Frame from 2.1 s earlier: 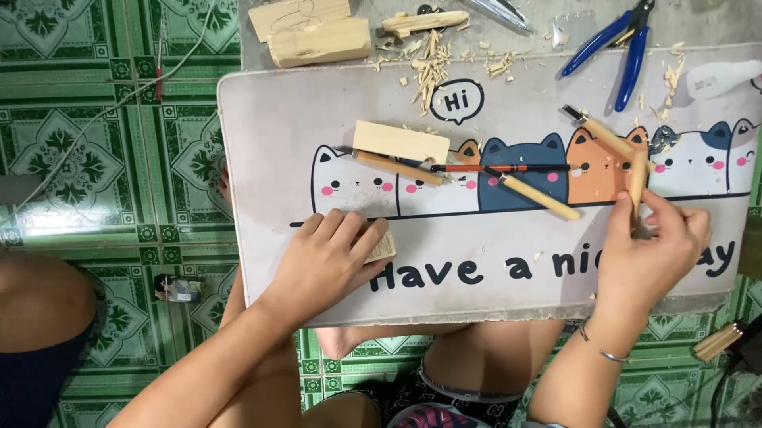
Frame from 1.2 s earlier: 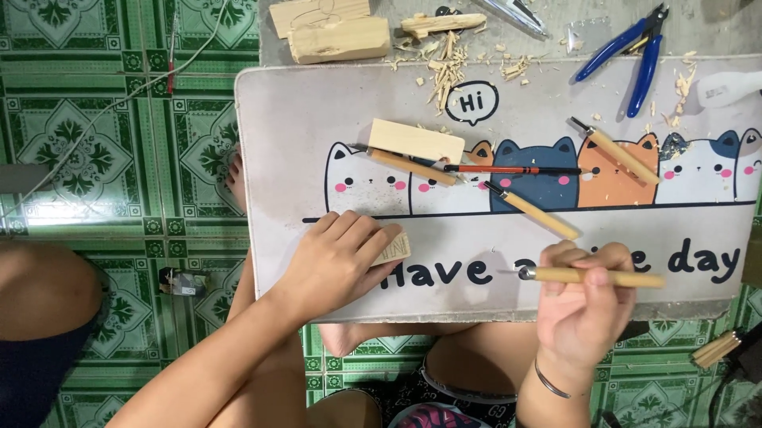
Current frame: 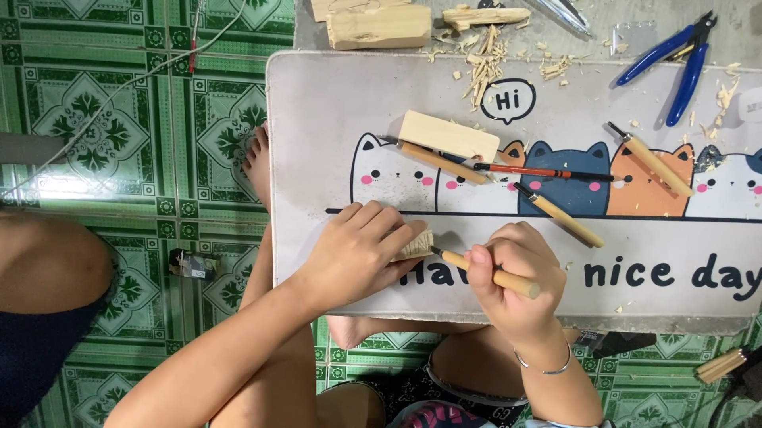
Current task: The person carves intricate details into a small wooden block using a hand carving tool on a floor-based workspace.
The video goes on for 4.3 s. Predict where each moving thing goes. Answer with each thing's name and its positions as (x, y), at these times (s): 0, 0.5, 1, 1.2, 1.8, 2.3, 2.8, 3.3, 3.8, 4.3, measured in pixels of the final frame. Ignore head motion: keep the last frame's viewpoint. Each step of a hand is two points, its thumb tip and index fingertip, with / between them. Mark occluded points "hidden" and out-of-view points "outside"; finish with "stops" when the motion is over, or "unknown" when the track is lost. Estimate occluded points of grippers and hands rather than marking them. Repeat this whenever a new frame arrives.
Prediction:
small wooden block with pen markings: (412, 246) (413, 246) (387, 248) stops
wood-handled carving tool: (488, 272) (473, 274) (479, 275) (479, 288) (459, 285) (457, 294) (463, 290) (466, 289) (463, 287) (460, 285)
wood-handled carving gouge: (560, 215) (560, 215) (560, 215) (560, 215) (550, 209) (556, 214) (673, 319) (637, 395) (547, 357) hidden
left hand: (418, 255)/(419, 229) (417, 256)/(418, 231) (470, 304)/(478, 258) (478, 317)/(486, 279) (456, 304)/(466, 271) (451, 302)/(469, 283) (466, 307)/(475, 282) (459, 304)/(478, 285) (450, 296)/(469, 275) (458, 297)/(467, 286)
right hand: (479, 242)/(479, 273) (460, 243)/(473, 282) (456, 250)/(465, 272) (452, 251)/(456, 270) (528, 184)/(525, 176) (564, 228)/(568, 217) (702, 322)/(738, 370) (561, 389)/(591, 416) (520, 350)/(500, 355) (595, 383)/outside

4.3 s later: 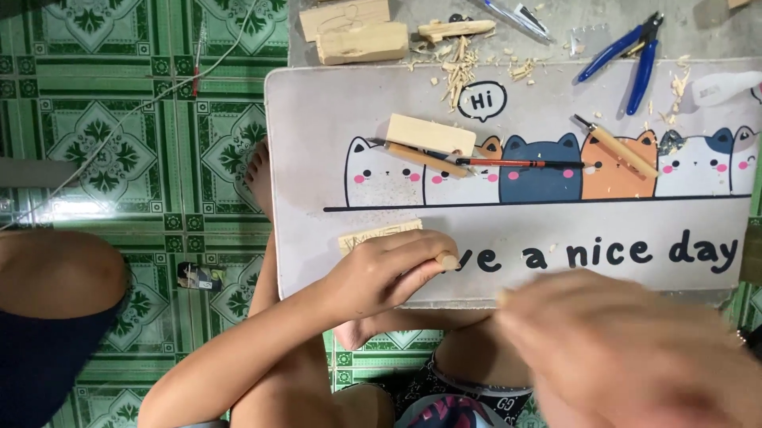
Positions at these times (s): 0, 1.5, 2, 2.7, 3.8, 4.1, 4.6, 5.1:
small wooden block with pen markings: (380, 234) (380, 234) (387, 233) (396, 232) (389, 229) (389, 228) (393, 243) (394, 265)
wood-handled carving tool: (445, 259) (435, 244) (455, 239) (475, 223) (478, 250) (485, 217) (478, 188) (478, 188)
wood-handled carving gouge: hidden (482, 203) (490, 188) (490, 188) (490, 188) (490, 188) (482, 186) (492, 287)
left hand: (444, 269)/(452, 261) (443, 255)/(453, 241) (434, 263)/(427, 217) (411, 245)/(409, 215) (397, 245)/(408, 221) (406, 250)/(408, 219) (396, 262)/(401, 216) (412, 265)/(395, 231)
right hand: (561, 327)/(564, 367) (476, 203)/(477, 200) (440, 223)/(445, 246) (455, 213)/(451, 233) (485, 272)/(488, 252) (489, 233)/(500, 213) (481, 190)/(483, 180) (495, 289)/(467, 262)

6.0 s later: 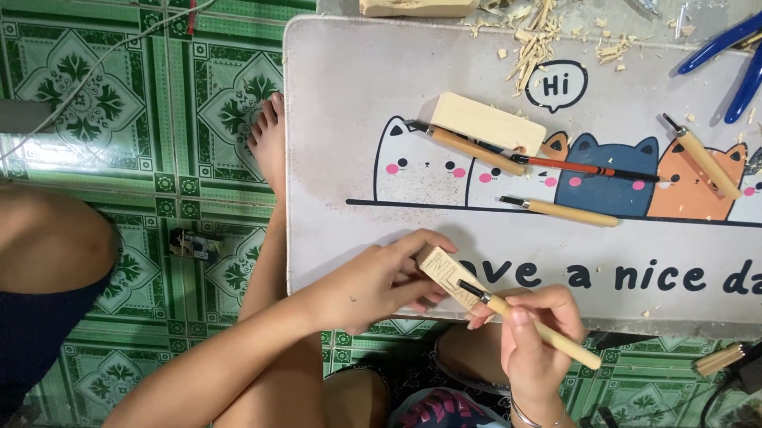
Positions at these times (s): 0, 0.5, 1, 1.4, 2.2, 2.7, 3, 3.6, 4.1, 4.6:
small wooden block with pen markings: (452, 276) (448, 271) (451, 270) (448, 272) (443, 265) (442, 263) (440, 264) (440, 266) stops
wood-handled carving gouge: (530, 323) (501, 329) (562, 289) (497, 320) (485, 327) (487, 326) (481, 326) (475, 323) (482, 328) (472, 327)
left hand: (439, 290)/(453, 256) (420, 278)/(433, 239) (444, 294)/(486, 279) (445, 348)/(464, 313) (441, 334)/(455, 303) (445, 329)/(442, 303) (443, 330)/(442, 308) (445, 331)/(441, 308) (446, 333)/(463, 304) (430, 328)/(469, 330)
right hand: (515, 307)/(513, 305) (460, 292)/(484, 294) (527, 273)/(523, 272) (470, 293)/(477, 285) (461, 298)/(471, 298) (455, 294)/(470, 294) (455, 293)/(463, 293) (454, 290)/(456, 293) (472, 315)/(467, 291) (460, 315)/(460, 294)

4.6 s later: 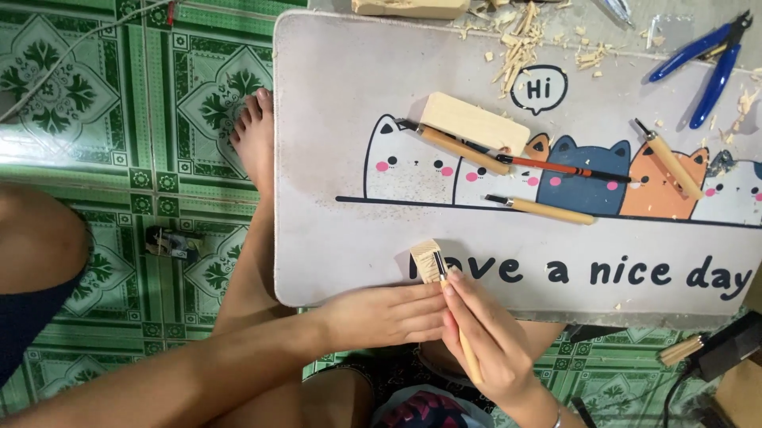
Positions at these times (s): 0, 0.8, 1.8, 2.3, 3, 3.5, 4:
wood-handled carving gouge: (458, 321) (465, 319) (459, 318) (473, 306) (471, 318) stops
right hand: (447, 309)/(448, 289) (451, 308)/(455, 291) (448, 308)/(448, 289) (463, 299)/(473, 283) (453, 305)/(463, 291) (476, 300)/(475, 306) (480, 294)/(475, 310)

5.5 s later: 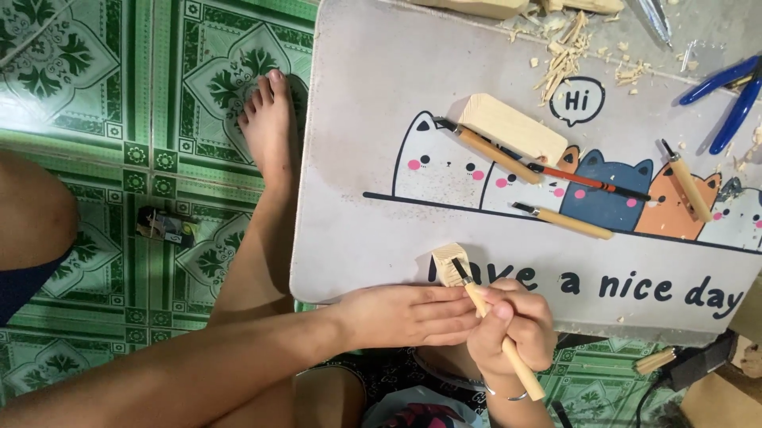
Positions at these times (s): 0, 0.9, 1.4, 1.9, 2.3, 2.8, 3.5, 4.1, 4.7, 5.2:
wood-handled carving gouge: (497, 329) (497, 324) (500, 326) (491, 328) (486, 330) (483, 330) (509, 322) (477, 335) (467, 333) (473, 329)
left hand: (416, 325)/(468, 336) (423, 318)/(469, 333) (423, 319)/(474, 332) (422, 322)/(470, 337) (426, 316)/(472, 334) (430, 314)/(470, 327) (435, 316)/(482, 327) (431, 322)/(476, 330) (422, 321)/(472, 330) (419, 321)/(469, 327)
right hand: (505, 304)/(499, 317) (500, 296)/(493, 312) (506, 299)/(496, 306) (494, 300)/(486, 310) (481, 306)/(482, 318) (480, 302)/(481, 319) (504, 319)/(503, 304) (480, 339)/(482, 339) (465, 335)/(474, 343) (479, 341)/(481, 332)

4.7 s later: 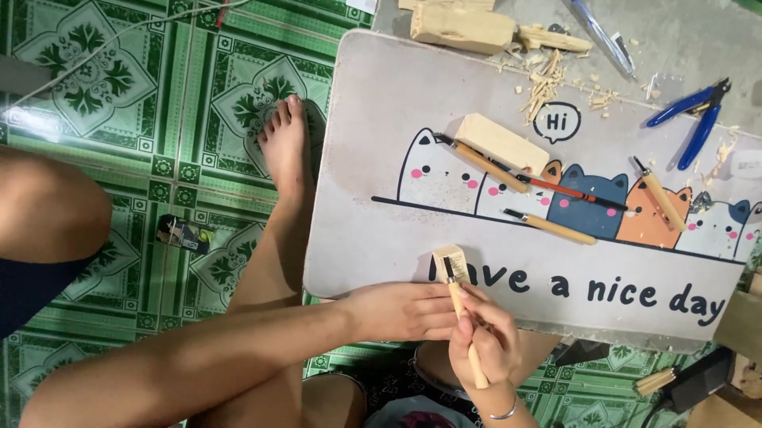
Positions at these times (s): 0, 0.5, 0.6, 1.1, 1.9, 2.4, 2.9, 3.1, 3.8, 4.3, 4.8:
wood-handled carving gouge: (464, 323) (470, 318) (469, 320) (471, 324) (462, 324) (475, 322) (473, 321) (472, 322) (472, 320) (468, 323) (522, 306)
left hand: (423, 322)/(470, 330) (421, 323)/(468, 327) (427, 321)/(470, 329) (431, 323)/(472, 330) (418, 325)/(464, 332) (424, 321)/(473, 332) (424, 324)/(469, 333) (424, 326)/(470, 332) (429, 321)/(472, 330) (415, 325)/(470, 333) (440, 315)/(479, 321)
right hand: (463, 323)/(472, 334) (475, 328)/(477, 322) (472, 326)/(475, 327) (473, 330)/(479, 331) (456, 325)/(466, 331) (477, 323)/(478, 324) (475, 321)/(476, 325) (475, 323)/(475, 326) (478, 325)/(477, 324) (471, 324)/(472, 327) (518, 296)/(519, 290)

